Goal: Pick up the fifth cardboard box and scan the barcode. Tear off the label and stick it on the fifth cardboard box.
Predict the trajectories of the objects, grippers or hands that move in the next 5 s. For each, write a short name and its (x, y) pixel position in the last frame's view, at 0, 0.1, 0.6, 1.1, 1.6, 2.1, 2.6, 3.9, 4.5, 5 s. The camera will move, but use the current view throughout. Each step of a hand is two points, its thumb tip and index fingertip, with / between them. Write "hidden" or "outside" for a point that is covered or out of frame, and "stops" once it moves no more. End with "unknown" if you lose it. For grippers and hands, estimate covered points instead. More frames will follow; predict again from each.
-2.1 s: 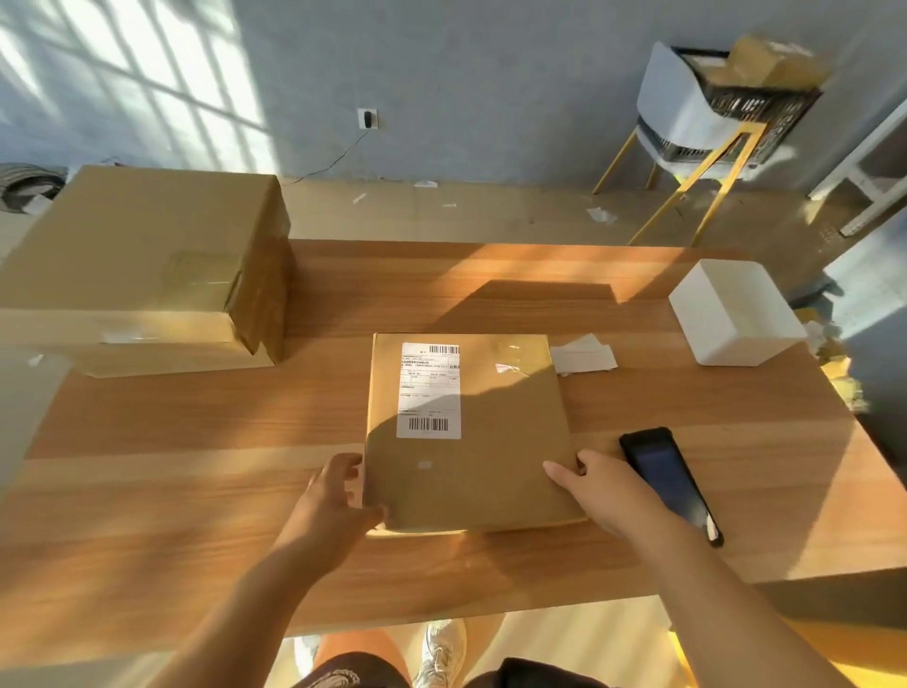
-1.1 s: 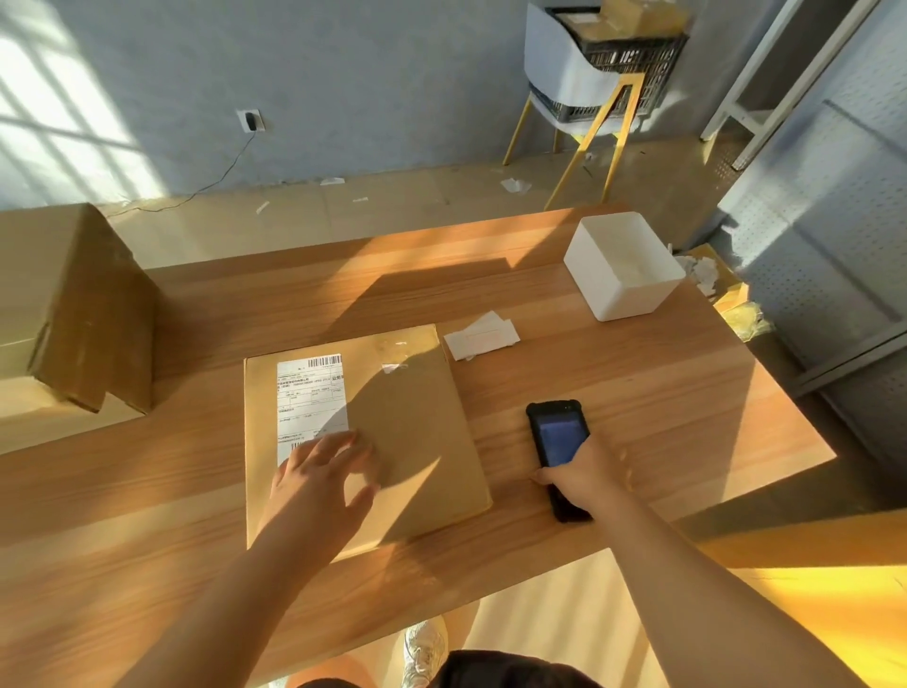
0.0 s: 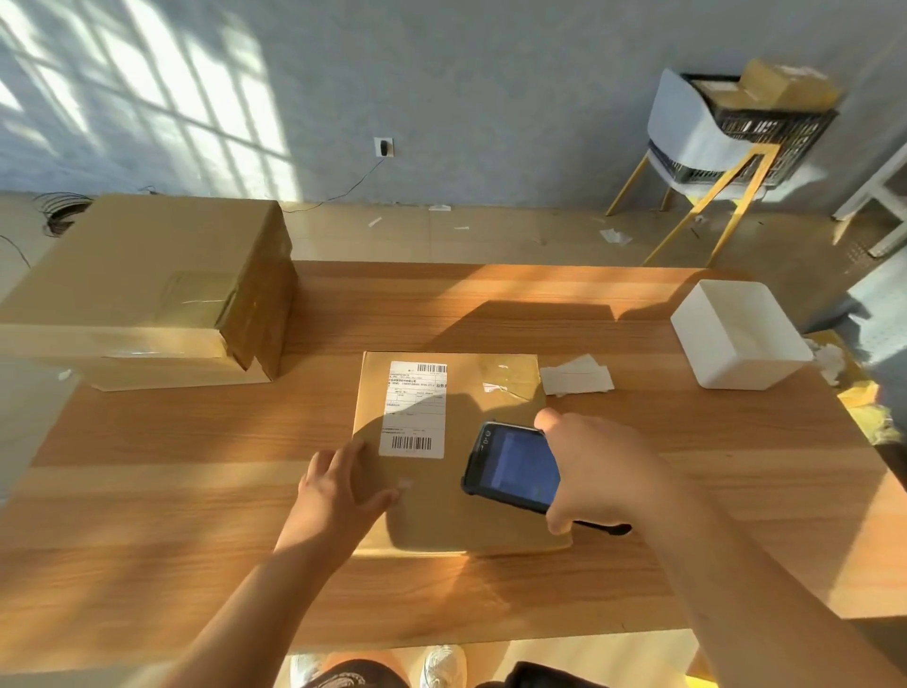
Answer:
black handheld barcode scanner: (541, 478) (542, 480) (618, 463) (658, 515) (658, 524) stops
white sticker label: (577, 379) (577, 379) (577, 379) (577, 379) (577, 379) (577, 379) (590, 395) (424, 354) (430, 356) (451, 349)
left hand: (393, 491)/(363, 441) (394, 490)/(362, 440) (430, 472)/(414, 435) (482, 450)/(472, 419) (478, 420)/(471, 390) (470, 431)/(463, 412) (467, 428)/(462, 407) (388, 388)/(384, 388) (395, 395)/(393, 396) (410, 393)/(415, 393)
right hand: (561, 524)/(548, 445) (558, 525)/(540, 440) (589, 494)/(626, 456) (629, 528)/(683, 504) (617, 459)/(662, 455) (591, 378)/(620, 388) (619, 391)/(613, 385) (450, 384)/(462, 369) (418, 386)/(433, 358) (434, 374)/(459, 361)

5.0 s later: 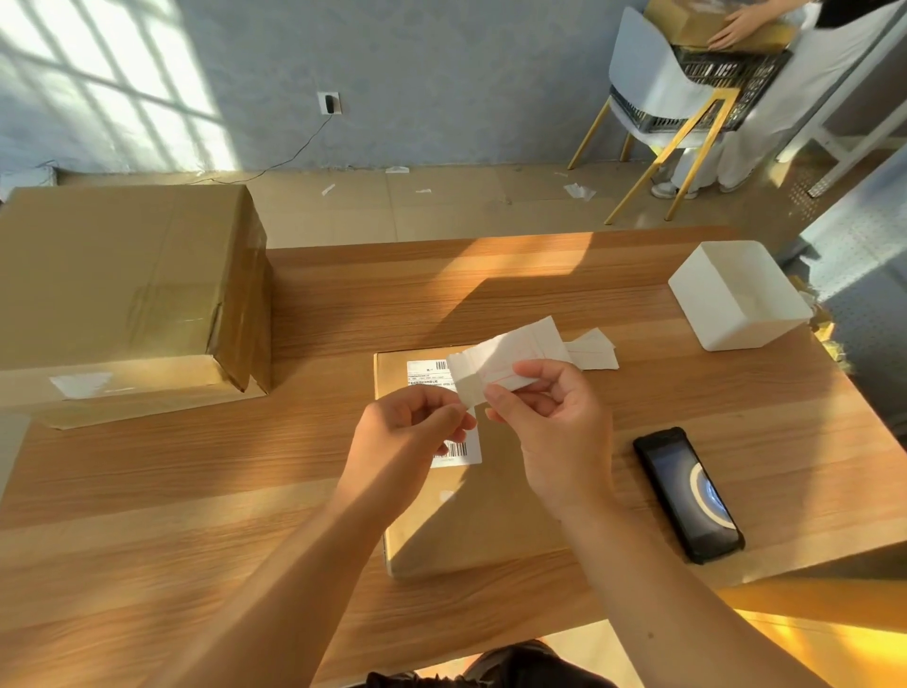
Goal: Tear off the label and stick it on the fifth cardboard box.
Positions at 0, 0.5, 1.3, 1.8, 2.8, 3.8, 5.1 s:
white sticker label: (507, 360) (498, 363) (504, 426) (676, 390) (862, 318) (774, 348) (454, 506)
left hand: (458, 410)/(471, 413) (454, 403)/(464, 410) (490, 424)/(505, 431) (532, 388)/(546, 397) (772, 270)/(777, 271) (739, 361)/(743, 365) (412, 517)/(405, 503)
right hand: (484, 387)/(511, 370) (475, 382)/(497, 366) (523, 402)/(510, 404) (723, 388)/(716, 385) (860, 349)/(870, 332) (801, 357)/(808, 330) (482, 496)/(506, 491)

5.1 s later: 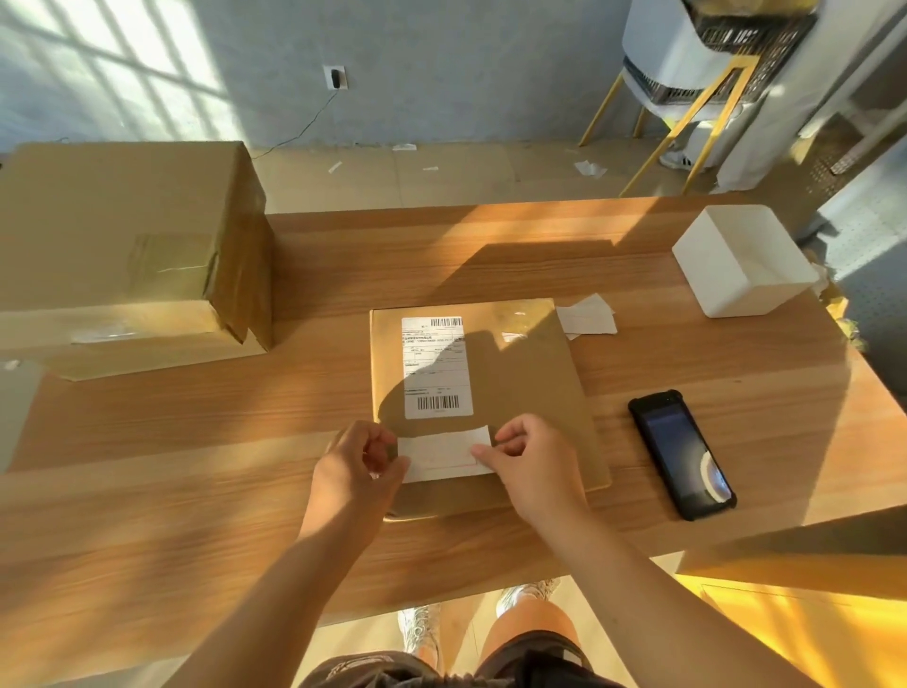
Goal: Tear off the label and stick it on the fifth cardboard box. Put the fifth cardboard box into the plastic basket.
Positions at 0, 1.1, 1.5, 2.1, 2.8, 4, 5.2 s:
flat cardboard box with torn tape mark: (482, 404) (482, 404) (479, 408) (417, 471) outside outside outside
white sticker label: (444, 454) (444, 455) (444, 455) (381, 556) outside hidden outside
left hand: (403, 463)/(395, 448) (388, 462)/(390, 438) (396, 436)/(377, 413) (318, 556)/(306, 522) outside unknown
right hand: (471, 445)/(495, 441) (506, 449)/(506, 416) (555, 415)/(596, 387) (511, 469)/(537, 419) outside outside outside

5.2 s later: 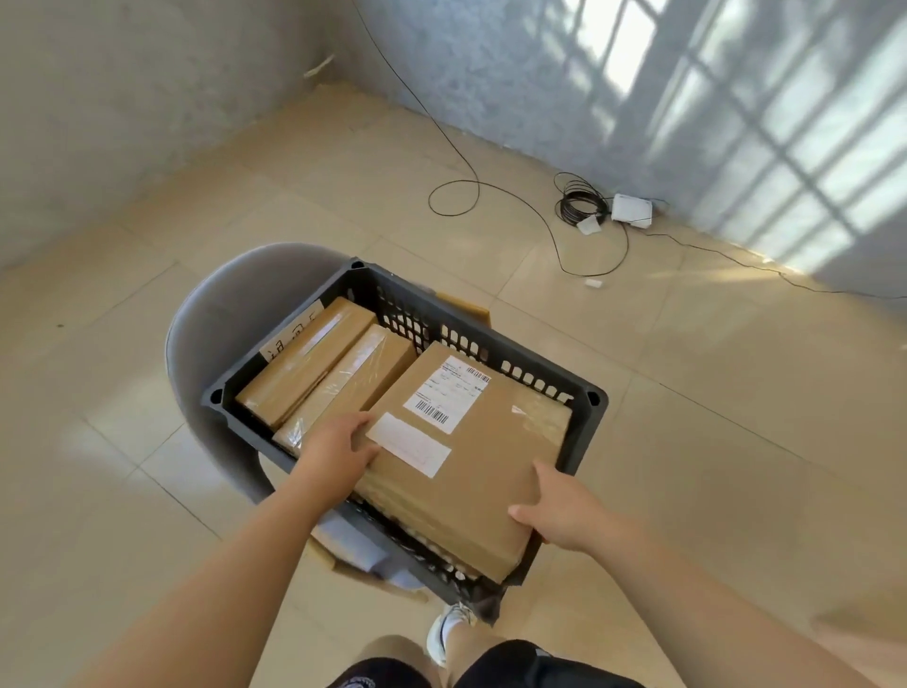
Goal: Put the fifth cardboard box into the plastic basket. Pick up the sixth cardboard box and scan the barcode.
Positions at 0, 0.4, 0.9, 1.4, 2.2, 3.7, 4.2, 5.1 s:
flat cardboard box with torn tape mark: (465, 454) (450, 456) (439, 464) (439, 464) hidden hidden hidden hidden
white sticker label: (408, 444) (381, 467) (393, 501) (409, 547) hidden hidden hidden hidden
left hand: (376, 440)/(369, 409) (366, 477)/(359, 436) (431, 471)/(434, 441) outside/(761, 664) outside outside outside unknown
right hand: (505, 502)/(524, 463) (482, 529)/(509, 475) (546, 532)/(566, 508) outside outside outside unknown

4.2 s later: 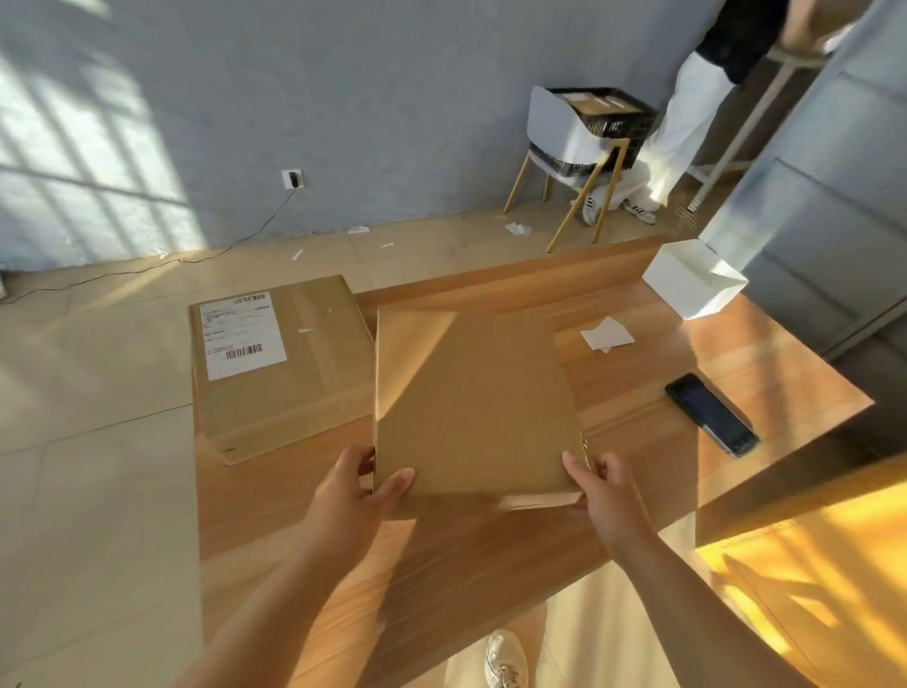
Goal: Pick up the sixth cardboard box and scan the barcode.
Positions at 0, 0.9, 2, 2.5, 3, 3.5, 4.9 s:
black handheld barcode scanner: (711, 414) (711, 414) (711, 414) (711, 414) (708, 415) (714, 376) (708, 415)
plain cardboard box with shipping label: (475, 409) (618, 366) (567, 420) stops
left hand: (408, 465)/(387, 443) (537, 353)/(510, 337) (519, 399)/(497, 377) (633, 394)/(609, 378) (631, 404)/(607, 383) (603, 428)/(588, 409) (553, 446)/(523, 425)
right hand: (560, 454)/(572, 467) (671, 314)/(670, 296) (614, 359)/(611, 349) (700, 405)/(711, 379) (693, 433)/(709, 395) (695, 398)/(709, 357) (726, 444)/(702, 397)

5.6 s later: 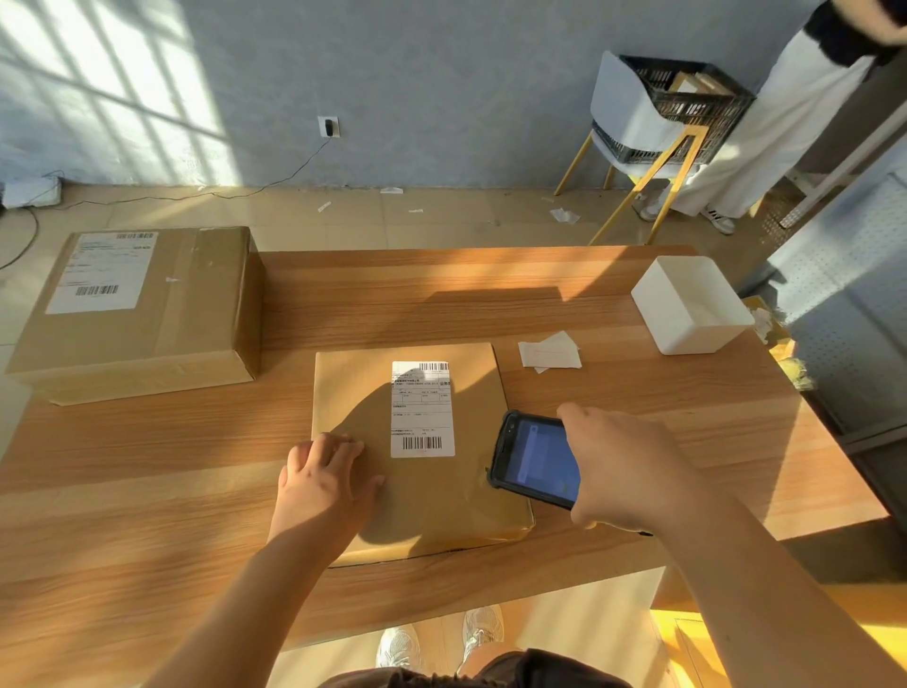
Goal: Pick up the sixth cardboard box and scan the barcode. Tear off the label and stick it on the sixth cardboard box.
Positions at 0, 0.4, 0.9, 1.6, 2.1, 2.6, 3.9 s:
black handheld barcode scanner: (567, 470) (564, 476) (629, 456) (649, 461) stops
white sticker label with red outline: (550, 355) (550, 355) (550, 355) (550, 355) (550, 355) (551, 358) (458, 352)
left hand: (377, 474)/(358, 442) (379, 472)/(359, 443) (443, 440)/(434, 423) (484, 397)/(469, 370) (487, 382)/(467, 381) (491, 377)/(468, 382) (422, 386)/(428, 386)
right hand: (577, 501)/(573, 445) (575, 512)/(562, 446) (601, 478)/(640, 440) (609, 447)/(657, 424) (568, 357)/(582, 358) (579, 365)/(579, 355) (448, 392)/(457, 371)

